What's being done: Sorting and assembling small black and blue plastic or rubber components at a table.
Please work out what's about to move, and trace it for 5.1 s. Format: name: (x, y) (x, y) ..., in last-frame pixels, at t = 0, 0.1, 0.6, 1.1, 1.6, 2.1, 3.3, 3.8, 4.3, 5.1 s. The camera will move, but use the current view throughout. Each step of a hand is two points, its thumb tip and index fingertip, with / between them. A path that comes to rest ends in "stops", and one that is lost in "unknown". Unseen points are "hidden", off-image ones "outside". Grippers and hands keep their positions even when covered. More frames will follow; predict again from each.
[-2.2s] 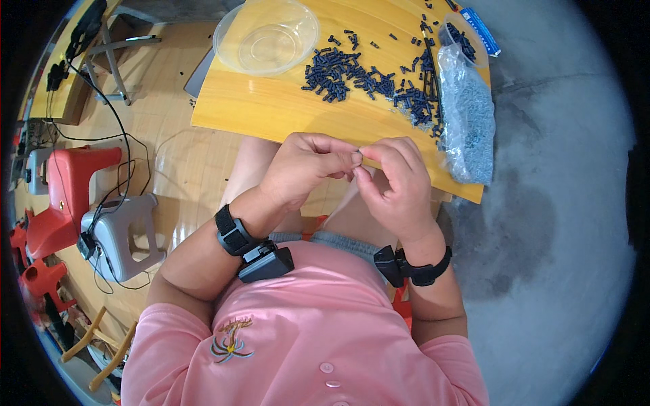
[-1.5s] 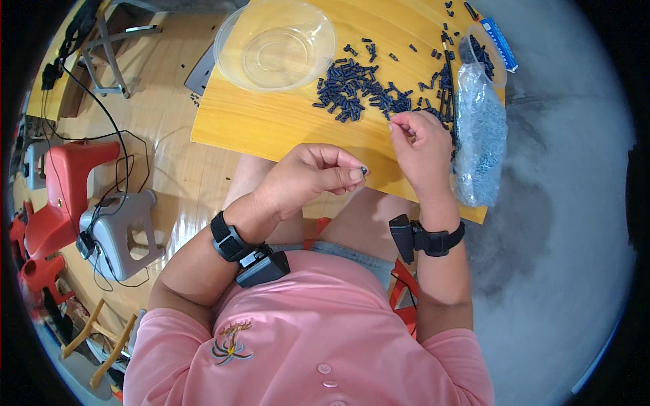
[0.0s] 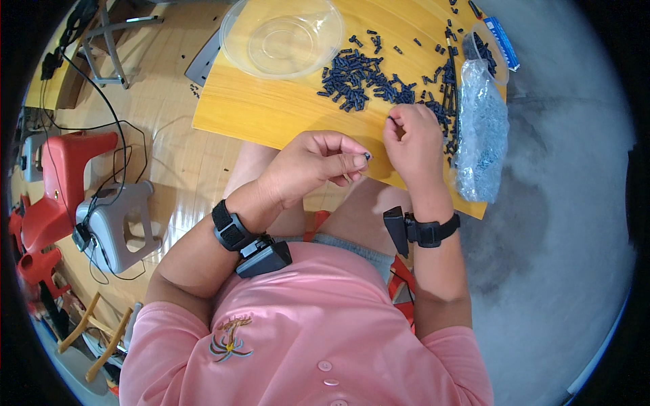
small black plastic housing: (367, 156) (369, 158) (397, 194) (400, 222) (394, 234) (388, 234) (382, 223) (380, 218) hidden hidden
small black plastic insert: (391, 119) (399, 122) (411, 188) (408, 220) (400, 233) (393, 235) (387, 220) (384, 217) hidden hidden
left hand: (364, 159)/(366, 160) (365, 159)/(367, 160) (390, 199)/(394, 192) (391, 227)/(399, 216) (385, 241)/(393, 229) (379, 239)/(388, 230) (377, 229)/(383, 223) (372, 225)/(373, 219) (360, 234)/(362, 232) (353, 214)/(357, 211)
right hand: (395, 121)/(396, 115) (397, 128)/(401, 119) (418, 191)/(422, 178) (415, 224)/(418, 210) (406, 236)/(410, 228) (395, 239)/(401, 234) (374, 232)/(387, 214) (374, 236)/(391, 237) (364, 241)/(380, 240) (354, 230)/(369, 216)

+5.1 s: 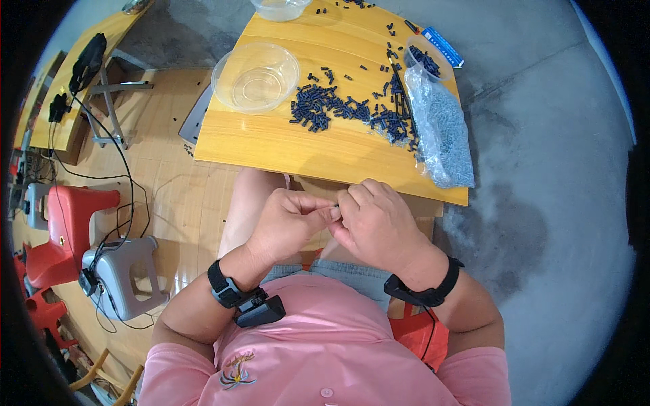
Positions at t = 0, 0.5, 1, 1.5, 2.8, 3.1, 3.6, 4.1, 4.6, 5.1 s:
small black plastic housing: hidden hidden hidden hidden hidden hidden hidden (382, 119) (385, 120) (363, 157)
left hand: (334, 211)/(339, 210) (333, 220)/(341, 225) (328, 221)/(333, 235) (353, 170)/(357, 174) (323, 139)/(328, 141) (324, 139)/(328, 140) (326, 141)/(328, 143) (325, 141)/(330, 143) (326, 142)/(331, 142) (350, 154)/(353, 152)
right hand: (338, 224)/(348, 207) (341, 233)/(355, 223) (333, 228)/(347, 223) (367, 179)/(372, 155) (376, 168)/(378, 165) (388, 152)/(388, 151) (385, 119)/(384, 118) (388, 119)/(386, 117) (388, 125)/(392, 121) (366, 163)/(372, 153)

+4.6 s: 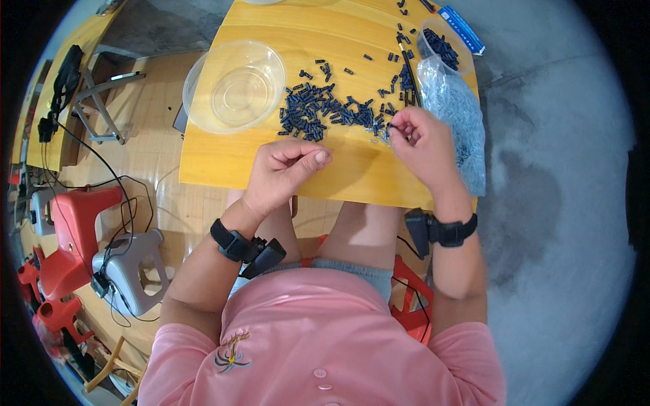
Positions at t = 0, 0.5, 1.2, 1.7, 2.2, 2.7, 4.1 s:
small black plastic housing: (392, 126) (362, 180) (357, 204) (360, 207) (361, 209) (361, 207) (358, 204)
left hand: (322, 158)/(328, 155) (348, 177)/(352, 172) (342, 201)/(351, 189) (333, 189)/(349, 190) (348, 208)/(354, 203) (349, 211)/(354, 198) (326, 173)/(349, 198)
right hand: (395, 133)/(401, 128) (365, 187)/(372, 180) (364, 216)/(371, 207) (367, 213)/(373, 207) (366, 213)/(370, 205) (370, 212)/(371, 205) (357, 216)/(361, 199)

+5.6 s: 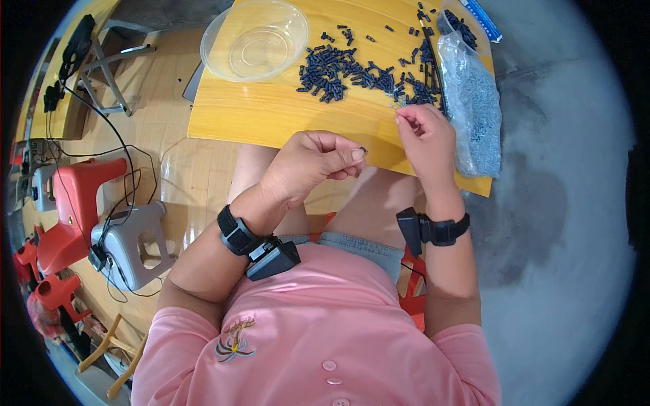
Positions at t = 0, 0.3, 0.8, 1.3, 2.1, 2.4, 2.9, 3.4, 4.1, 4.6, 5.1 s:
small black plastic housing: (364, 150) (362, 144) (367, 142) (381, 161) (391, 182) (389, 180) (370, 168) (379, 168) (376, 165) (367, 160) (369, 162)
tiny metal spring: hidden hidden hidden (403, 139) (398, 178) (395, 177) (391, 174) (384, 167) (381, 163) hidden hidden
left hand: (358, 152)/(360, 154) (358, 147)/(360, 148) (366, 148)/(369, 141) (377, 168)/(382, 160) (385, 190)/(393, 177) (381, 189)/(388, 178) (358, 161)/(369, 152) (363, 168)/(373, 155) (374, 176)/(376, 164) (366, 169)/(368, 156) (364, 168)/(369, 164)
right hand: (402, 120)/(403, 116) (399, 109)/(399, 105) (400, 117)/(403, 113) (409, 147)/(407, 137) (402, 183)/(403, 170) (402, 182)/(403, 167) (396, 180)/(394, 169) (390, 172)/(390, 159) (386, 165)/(389, 156) (374, 174)/(380, 158) (373, 178)/(378, 162)

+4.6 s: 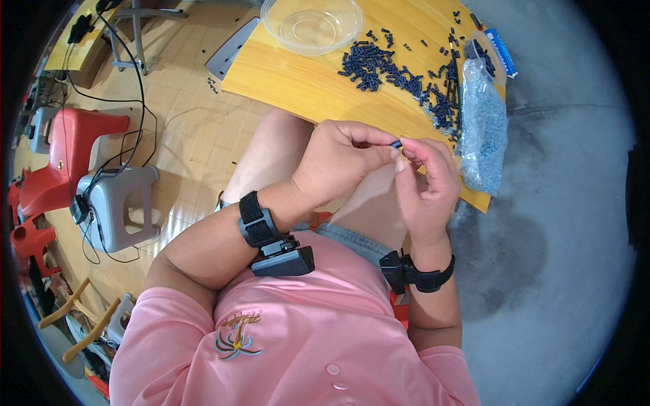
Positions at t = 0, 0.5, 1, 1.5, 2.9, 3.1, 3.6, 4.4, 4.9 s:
small black plastic housing: (396, 145) (397, 147) (394, 152) hidden (384, 131) (383, 129) (384, 130) (405, 173) (405, 186)
small black plastic insert: hidden hidden hidden hidden hidden hidden (429, 72) (416, 169) (410, 182)
left hand: (393, 153)/(395, 143) (392, 151)/(395, 151) (391, 157)/(394, 156) (385, 155)/(388, 154) (379, 130)/(380, 135) (379, 130)/(379, 134) (379, 131)/(380, 134) (399, 182)/(404, 172) (399, 193)/(404, 184)
right hand: (401, 158)/(410, 144) (398, 163)/(409, 146) (398, 168)/(408, 152) (389, 168)/(397, 158) (426, 80)/(426, 76) (423, 80)/(421, 78) (431, 83)/(433, 79) (423, 168)/(424, 156) (418, 184)/(423, 173)

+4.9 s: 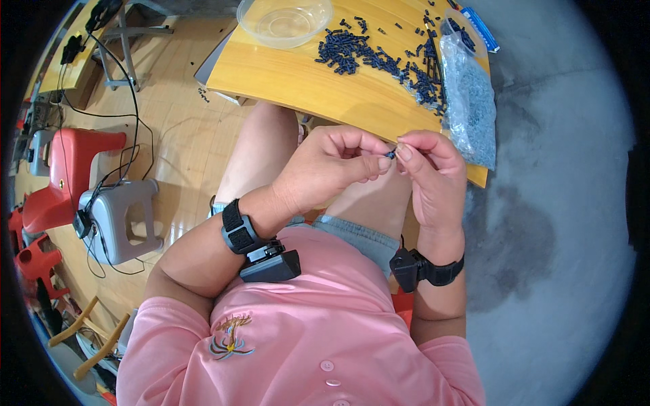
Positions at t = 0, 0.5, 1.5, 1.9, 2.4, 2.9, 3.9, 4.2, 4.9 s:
small black plastic housing: (389, 155) (388, 163) (390, 171) (385, 156) (381, 145) (379, 146) (366, 152) (374, 144) (372, 149)
small black plastic insert: (394, 150) (394, 156) (397, 167) (390, 153) (385, 139) (383, 141) (379, 141) (377, 141) (376, 146)
left hand: (384, 163)/(389, 154) (381, 170)/(386, 164) (382, 182)/(390, 172) (378, 165)/(386, 154) (374, 152)/(381, 146) (370, 154)/(375, 150) (363, 159)/(367, 155) (365, 153)/(368, 151) (366, 158)/(370, 158)
right hand: (402, 151)/(405, 140) (397, 161)/(401, 149) (397, 174)/(401, 162) (391, 160)/(394, 148) (373, 171)/(385, 132) (375, 165)/(380, 129) (366, 168)/(371, 140) (371, 158)/(383, 136) (371, 165)/(388, 151)

